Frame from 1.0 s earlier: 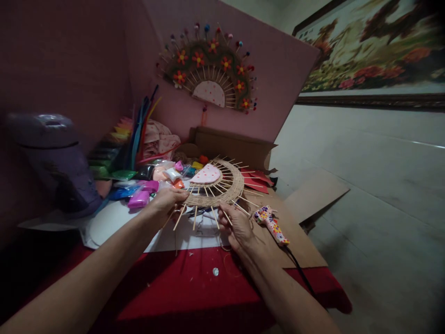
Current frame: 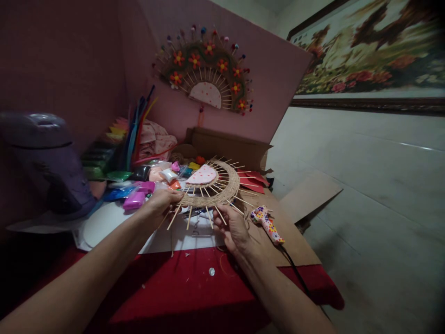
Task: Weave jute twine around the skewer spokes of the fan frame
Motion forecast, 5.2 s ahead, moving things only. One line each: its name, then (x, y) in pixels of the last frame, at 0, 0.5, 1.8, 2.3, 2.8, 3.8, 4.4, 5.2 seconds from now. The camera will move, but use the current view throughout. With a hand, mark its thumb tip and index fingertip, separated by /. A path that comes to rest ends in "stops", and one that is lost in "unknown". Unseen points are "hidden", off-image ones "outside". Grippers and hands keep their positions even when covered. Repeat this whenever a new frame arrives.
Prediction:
left hand: (185, 196)/(185, 196) (186, 197)/(187, 196) (186, 198)/(188, 197) (188, 199)/(189, 199) (190, 200)/(189, 201) (195, 204)/(193, 199) (195, 208)/(196, 211) (191, 208)/(193, 207)
right hand: (218, 205)/(218, 210) (218, 205)/(218, 209) (217, 206)/(219, 211) (210, 212)/(212, 214) (211, 213)/(214, 215) (210, 215)/(215, 218) (211, 215)/(216, 218) (215, 213)/(220, 215)

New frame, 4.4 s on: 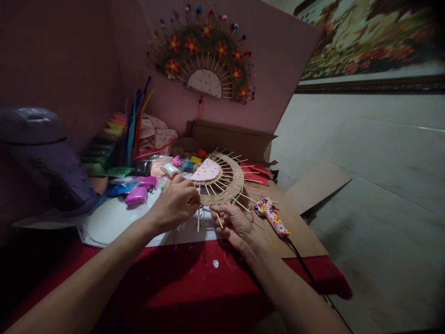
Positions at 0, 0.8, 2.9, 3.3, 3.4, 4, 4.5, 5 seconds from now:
left hand: (197, 202)/(198, 205) (192, 202)/(194, 200) (191, 200)/(192, 204) (190, 202)/(191, 206) (189, 201)/(190, 205) (188, 200)/(188, 207) (189, 204)/(189, 210) (190, 204)/(190, 210)

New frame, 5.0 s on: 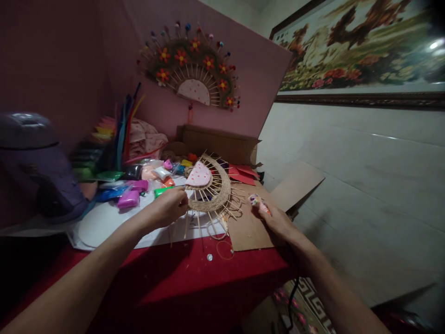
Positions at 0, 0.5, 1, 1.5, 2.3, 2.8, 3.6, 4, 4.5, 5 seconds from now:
floral patterned hot glue gun: (260, 206) (235, 216) (220, 214) (219, 213) (220, 214) (221, 215) (234, 208) (262, 202) (262, 210) (262, 210)
right hand: (260, 207)/(258, 208) (230, 228)/(230, 229) (213, 225)/(216, 228) (212, 225)/(219, 229) (212, 224)/(220, 230) (213, 227)/(218, 233) (229, 215)/(224, 220) (259, 204)/(262, 209) (223, 220)/(220, 228) (188, 238)/(194, 240)

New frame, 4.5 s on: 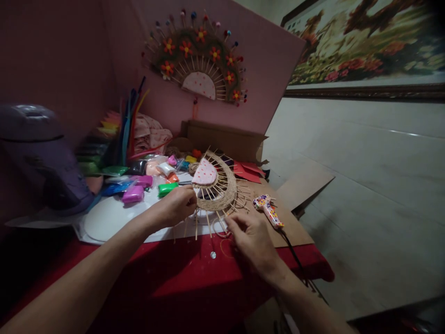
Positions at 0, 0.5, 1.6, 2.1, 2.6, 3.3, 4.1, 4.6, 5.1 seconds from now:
left hand: (191, 204)/(192, 209) (191, 204)/(191, 209) (190, 189)/(187, 190) (199, 199)/(196, 199) (199, 205)/(194, 194) (199, 203)/(195, 195) (200, 205)/(196, 197) (196, 196)/(196, 199) (193, 197)/(193, 196)
right hand: (227, 218)/(224, 226) (191, 235)/(197, 237) (198, 228)/(200, 235) (194, 230)/(198, 236) stops

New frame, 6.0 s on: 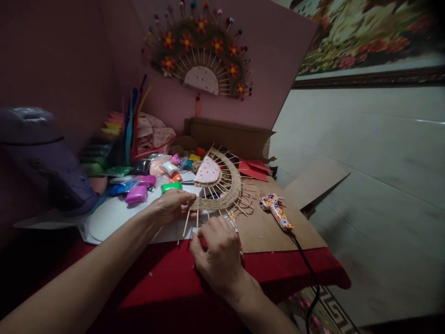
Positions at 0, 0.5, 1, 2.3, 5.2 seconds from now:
left hand: (199, 198)/(196, 198) (200, 199)/(195, 198) (199, 198)/(197, 198) (201, 209)/(201, 205) (194, 185)/(198, 184)
right hand: (197, 232)/(200, 240) (196, 234)/(200, 241) (196, 233)/(199, 240) (197, 233)/(201, 240) outside/(259, 293)

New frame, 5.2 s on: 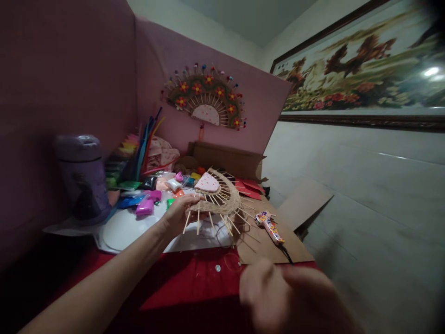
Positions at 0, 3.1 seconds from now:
left hand: (202, 199)/(204, 199) (199, 187)/(201, 193)

